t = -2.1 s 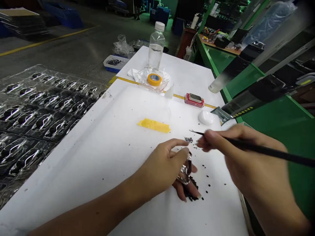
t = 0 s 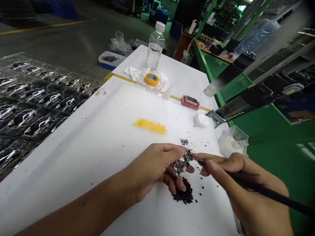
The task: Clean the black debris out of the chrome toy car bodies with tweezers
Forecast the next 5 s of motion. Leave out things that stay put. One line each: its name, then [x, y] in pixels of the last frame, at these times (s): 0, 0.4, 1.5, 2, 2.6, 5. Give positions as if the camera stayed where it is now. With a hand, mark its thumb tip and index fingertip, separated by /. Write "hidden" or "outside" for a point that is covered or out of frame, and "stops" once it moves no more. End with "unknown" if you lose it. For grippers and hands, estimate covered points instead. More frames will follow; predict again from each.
black tweezers: hidden [245, 193] [235, 191] [230, 191] [228, 190] hidden
left hand: [189, 148]/[193, 158] [194, 151]/[193, 165] [195, 151]/[190, 166] [192, 150]/[189, 165] [192, 151]/[189, 165] [188, 155]/[188, 144]

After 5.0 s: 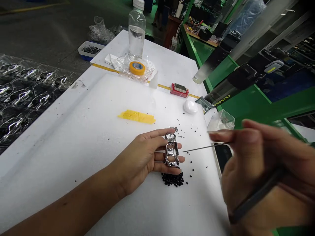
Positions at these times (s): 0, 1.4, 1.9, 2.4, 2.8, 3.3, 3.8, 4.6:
chrome toy car body: [171, 151] [173, 145] [175, 142] [175, 143] [175, 143] [181, 149] [169, 145] [172, 143]
black tweezers: hidden [272, 143] [190, 176] [192, 181] [192, 181] [218, 173] [265, 222] [242, 218]
left hand: [174, 140]/[176, 131] [181, 145]/[172, 125] [178, 149]/[181, 133] [178, 149]/[185, 137] [177, 149]/[185, 137] [185, 156]/[192, 131] [171, 133]/[170, 125] [189, 151]/[189, 153]

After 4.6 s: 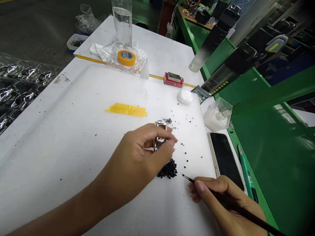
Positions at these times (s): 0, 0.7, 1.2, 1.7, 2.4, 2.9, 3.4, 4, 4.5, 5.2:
chrome toy car body: [160, 136] [182, 150] [179, 149] [177, 146] [174, 142] [174, 195] hidden hidden [156, 126] [156, 125]
black tweezers: [234, 206] [267, 202] [260, 200] [255, 199] [196, 135] [165, 101] [149, 103] [150, 95] [171, 115] [219, 160]
left hand: [178, 142]/[179, 145] [194, 175]/[202, 171] [184, 169]/[193, 166] [182, 166]/[194, 164] [186, 163]/[194, 157] [192, 159]/[200, 176] [189, 164]/[206, 168] [194, 191]/[200, 182] [153, 119]/[152, 109] [157, 119]/[156, 101]
right hand: [194, 185]/[197, 195] [220, 182]/[229, 193] unknown

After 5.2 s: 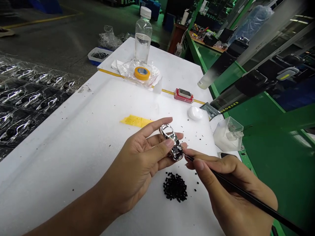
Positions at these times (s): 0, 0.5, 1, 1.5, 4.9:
chrome toy car body: [172, 142] [171, 142] [172, 141] [174, 142] [181, 160]
black tweezers: [241, 191] [234, 194] [235, 199] hidden hidden
left hand: [173, 138]/[172, 119] [175, 137]/[172, 120] [174, 135]/[170, 120] [177, 137]/[169, 119] [186, 141]/[169, 164]
right hand: [194, 162]/[199, 170] [189, 164]/[196, 168] [192, 167]/[200, 177] unknown

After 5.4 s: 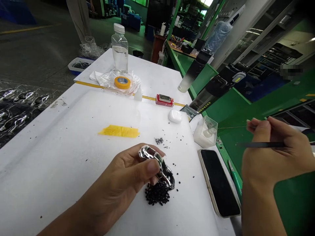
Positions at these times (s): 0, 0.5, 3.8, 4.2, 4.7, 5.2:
chrome toy car body: [157, 167] [152, 154] [122, 188] [144, 134] [140, 144] [155, 146]
black tweezers: [263, 145] [224, 199] [233, 169] [186, 158] [184, 167] [209, 158]
thin metal needle: [233, 127] hidden [215, 129] stops
left hand: [162, 159]/[162, 160] [152, 145]/[147, 137] [121, 204]/[120, 168] [150, 122]/[140, 127] [141, 130]/[142, 130] [169, 152]/[172, 150]
right hand: [262, 122]/[267, 116] [204, 154]/[203, 143] [202, 156]/[190, 155] [171, 148]/[170, 154] [169, 158]/[167, 156] [189, 154]/[189, 162]

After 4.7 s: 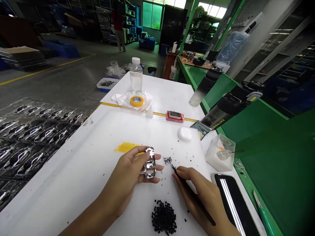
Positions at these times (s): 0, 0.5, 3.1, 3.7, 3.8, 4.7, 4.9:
chrome toy car body: [150, 163] [163, 169] hidden [168, 180] [167, 178] [166, 184] [166, 184]
black tweezers: [193, 195] [219, 190] [150, 145] [226, 191] [238, 212] [212, 222] [211, 221]
left hand: [151, 150]/[152, 149] [176, 177]/[179, 175] [212, 218]/[212, 222] [168, 165]/[175, 176] [166, 162]/[173, 172] [174, 168]/[175, 186] [173, 168]/[176, 186]
right hand: [178, 181]/[176, 179] [197, 182]/[197, 191] [130, 145]/[140, 150] [199, 175]/[207, 179] [198, 186]/[204, 189] [177, 194]/[181, 202] [178, 195]/[181, 203]

